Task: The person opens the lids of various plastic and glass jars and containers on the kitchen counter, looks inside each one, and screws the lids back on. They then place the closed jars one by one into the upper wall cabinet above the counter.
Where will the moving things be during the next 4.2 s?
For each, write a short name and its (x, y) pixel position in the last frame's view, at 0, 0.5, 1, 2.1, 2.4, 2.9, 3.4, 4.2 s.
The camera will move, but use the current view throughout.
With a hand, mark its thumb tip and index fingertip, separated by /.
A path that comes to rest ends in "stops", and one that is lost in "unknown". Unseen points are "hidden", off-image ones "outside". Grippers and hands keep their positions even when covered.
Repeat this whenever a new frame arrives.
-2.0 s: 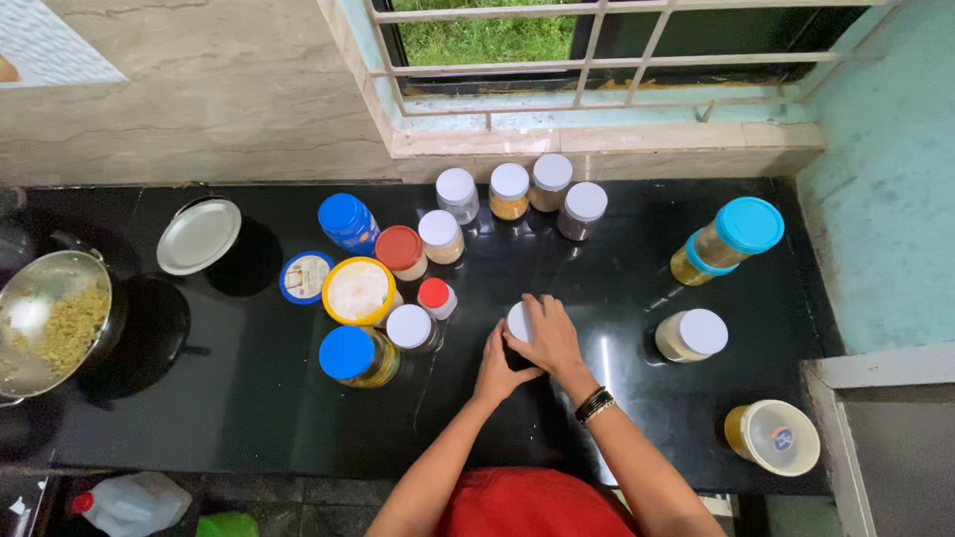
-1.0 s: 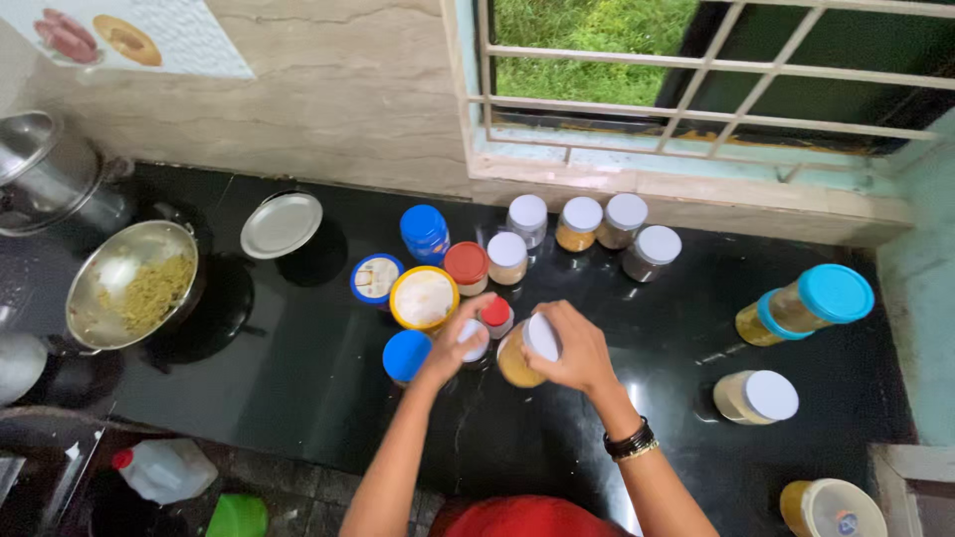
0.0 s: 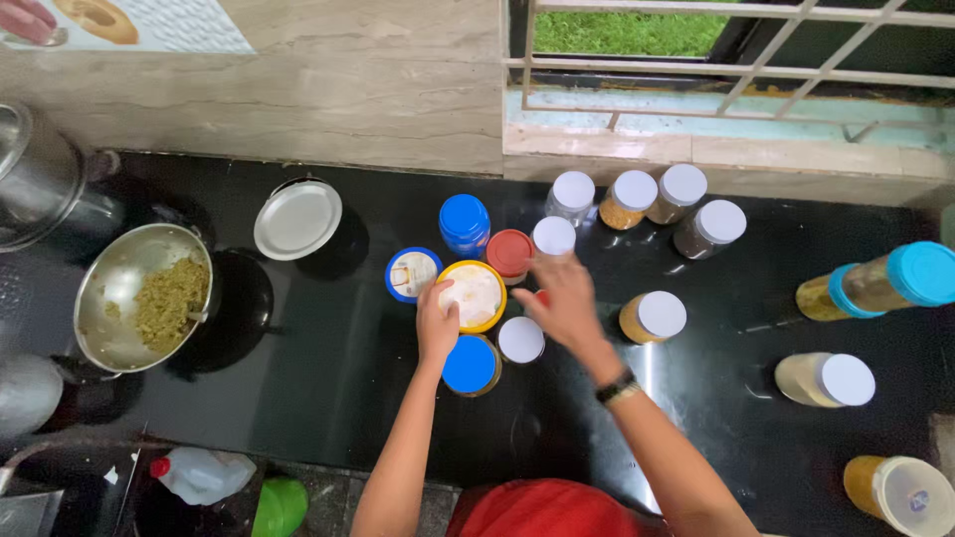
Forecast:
clear jar of yellow powder: (651, 318) (651, 318) (651, 318) (668, 325) (655, 323) (658, 330) (643, 305) (591, 285)
white lid of the yellow powder jar: (662, 313) (662, 313) (662, 313) (673, 321) (663, 318) (671, 324) (659, 292) (600, 279)
wide container with yellow-rimmed lid: (470, 297) (503, 290) (562, 283) (580, 278) stops
blue-lidded jar of yellow oil: (472, 367) (472, 367) (472, 367) (549, 326) (549, 331) (547, 333) (549, 347) (549, 347)
jar with dark red lid: (510, 255) (539, 248) (606, 253) (625, 262) (625, 262) (625, 262) (625, 262) hidden
small jar with bright red cap: (540, 303) (587, 302) hidden (621, 318) stops
white-lidded jar of beige grains: (554, 240) (582, 235) (641, 229) (658, 235) stops
left hand: (455, 306)/(450, 284) (480, 295)/(483, 275) (535, 281)/(542, 264) (567, 315)/(555, 301) (566, 312)/(556, 297) (556, 301)/(550, 292) (652, 340)/(633, 267) (609, 321)/(582, 246)
right hand: (519, 297)/(533, 261) (523, 288)/(531, 257) (579, 288)/(595, 260) (612, 297)/(639, 274) (634, 314)/(670, 291) (645, 320)/(675, 303) (630, 295)/(673, 265) (595, 313)/(586, 247)

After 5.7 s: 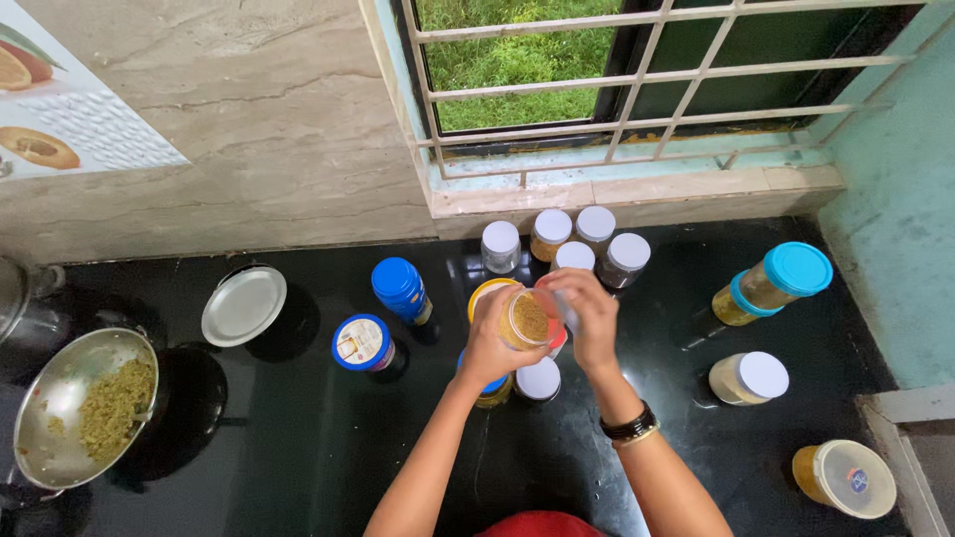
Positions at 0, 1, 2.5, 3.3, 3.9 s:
clear jar of yellow powder: (524, 322) (527, 291) (518, 294) (525, 302) (581, 320)
white lid of the yellow powder jar: (564, 309) (533, 280) (522, 281) (529, 289) (593, 312)
left hand: (546, 351)/(516, 286) (553, 307)/(513, 263) (539, 333)/(518, 264) (549, 332)/(511, 271) (598, 358)/(572, 285)
right hand: (568, 293)/(553, 284) (501, 288)/(517, 251) (507, 308)/(501, 279) (515, 297)/(514, 273) (564, 317)/(580, 285)

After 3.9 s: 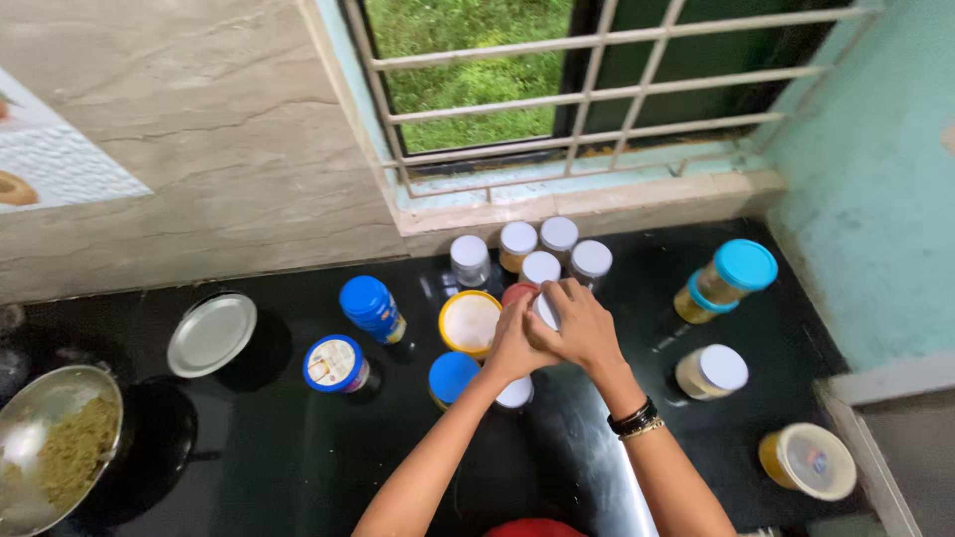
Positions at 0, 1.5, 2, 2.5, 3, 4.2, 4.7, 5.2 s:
clear jar of yellow powder: (543, 318) (727, 394) stops
white lid of the yellow powder jar: (552, 309) (742, 390) stops
clear jar of dark brown powder: (515, 392) (515, 392) (500, 376) (520, 351) (514, 327) (513, 319) (515, 337) (506, 335)
white lid of the dark powder jar: (513, 388) (513, 388) (502, 373) (527, 339) (522, 317) (516, 300) (514, 302) (505, 304)
left hand: (565, 355)/(536, 287) (597, 373)/(593, 345) (492, 363)/(488, 345) (528, 384)/(505, 324) (548, 334)/(509, 288) (546, 349)/(499, 282) (494, 343)/(516, 297) (499, 344)/(503, 282)
right hand: (528, 318)/(542, 286) (602, 371)/(613, 354) (489, 398)/(499, 346) (511, 353)/(528, 319) (500, 311)/(507, 281) (502, 306)/(497, 290) (511, 320)/(486, 306) (492, 306)/(484, 294)

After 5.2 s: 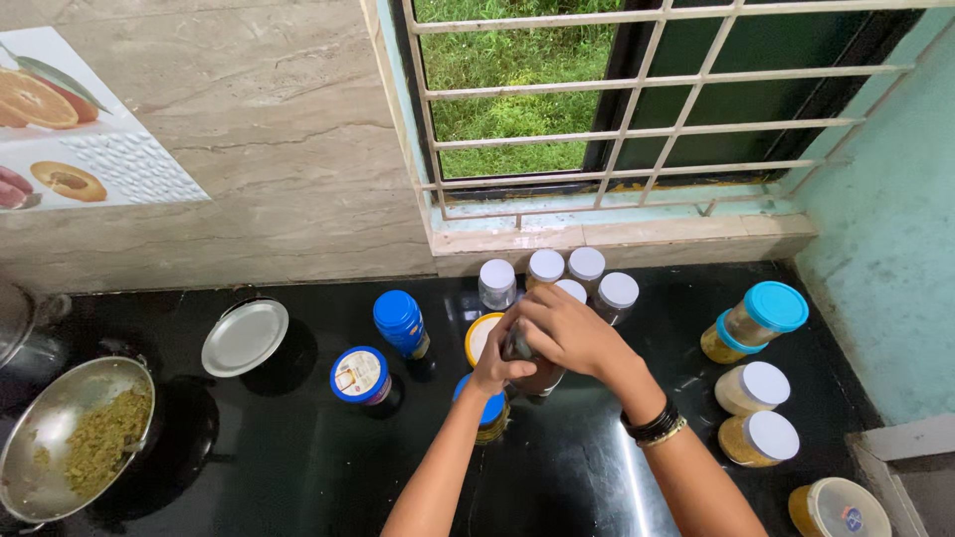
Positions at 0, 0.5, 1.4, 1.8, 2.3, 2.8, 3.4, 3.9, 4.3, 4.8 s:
clear jar of dark brown powder: (534, 359) (532, 355) (547, 345) (545, 344) (546, 358) (540, 330) (532, 359) (524, 349) (526, 338) (528, 337)
white lid of the dark powder jar: (537, 328) (535, 319) (599, 305) (563, 322) (555, 332) (552, 313) (537, 345) (529, 334) (532, 326) (538, 337)
left hand: (526, 368)/(531, 308) (522, 363)/(524, 305) (562, 383)/(545, 310) (562, 378)/(540, 310) (557, 380)/(556, 319) (560, 365)/(535, 298) (549, 386)/(540, 331) (540, 379)/(529, 315) (548, 371)/(511, 305) (553, 367)/(514, 307)
right hand: (523, 329)/(515, 318) (520, 330)/(515, 299) (621, 285)/(596, 270) (556, 322)/(541, 302) (548, 340)/(526, 313) (537, 326)/(541, 279) (518, 350)/(509, 329) (509, 354)/(513, 322) (514, 318)/(519, 310) (515, 315)/(526, 307)

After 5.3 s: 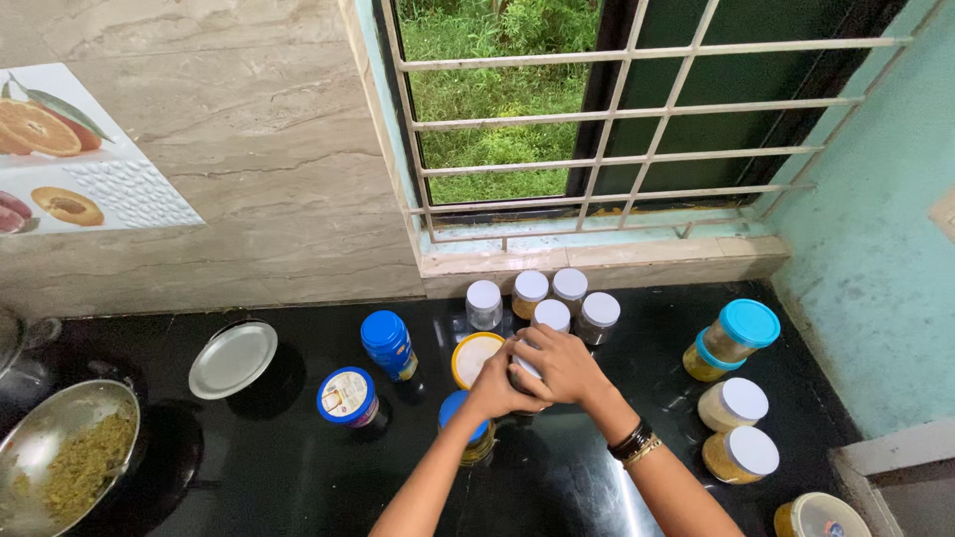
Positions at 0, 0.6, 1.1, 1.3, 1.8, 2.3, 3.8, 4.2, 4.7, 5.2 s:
clear jar of dark brown powder: (525, 373) (570, 399) (641, 466) (677, 494) (739, 517) (747, 508) outside outside hidden hidden
white lid of the dark powder jar: (530, 362) (576, 390) (657, 465) (695, 493) (750, 514) (771, 507) outside outside hidden hidden
left hand: (545, 405)/(528, 335) (584, 430)/(569, 369) (636, 499)/(631, 431) (654, 530)/(646, 459) outside/(670, 489) (689, 531)/(684, 485) outside outside outside outside
right hand: (513, 372)/(513, 351) (557, 392)/(557, 374) (616, 459)/(628, 442) (653, 486)/(666, 468) (697, 498)/(714, 483) (705, 505)/(748, 478) outside outside unknown

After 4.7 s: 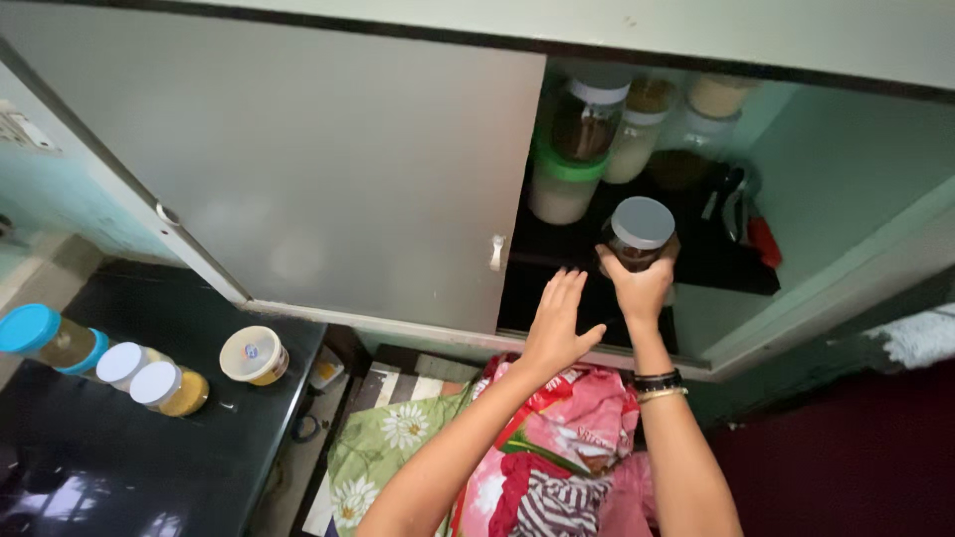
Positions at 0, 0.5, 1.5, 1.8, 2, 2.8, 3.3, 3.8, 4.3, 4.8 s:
clear jar of yellow powder: (170, 389) (170, 389) (170, 389) (170, 389) (170, 389) (199, 397) (281, 386) (530, 364) (665, 192) (666, 125)
white lid of the yellow powder jar: (154, 383) (154, 383) (154, 383) (154, 383) (154, 383) (183, 390) (274, 380) (539, 361) (685, 174) (676, 92)
clear jar of dark brown powder: (637, 239) (648, 175) (625, 178) stops
white lid of the dark powder jar: (643, 222) (654, 158) (633, 161) stops
left hand: (602, 327)/(580, 270) (603, 272)/(585, 229) (486, 381)/(490, 349) (355, 414)/(351, 377) (272, 429)/(262, 394) (195, 440)/(170, 417) (298, 413)/(278, 379) (500, 389)/(505, 354) (581, 311)/(592, 265) (609, 306)/(596, 240)
right hand: (601, 249)/(663, 224) (600, 196)/(668, 168) (496, 349)/(496, 343) (364, 379)/(361, 370) (278, 412)/(276, 379) (208, 415)/(231, 369) (297, 410)/(329, 358) (532, 378)/(584, 350) (652, 199)/(708, 172) (632, 136)/(707, 102)

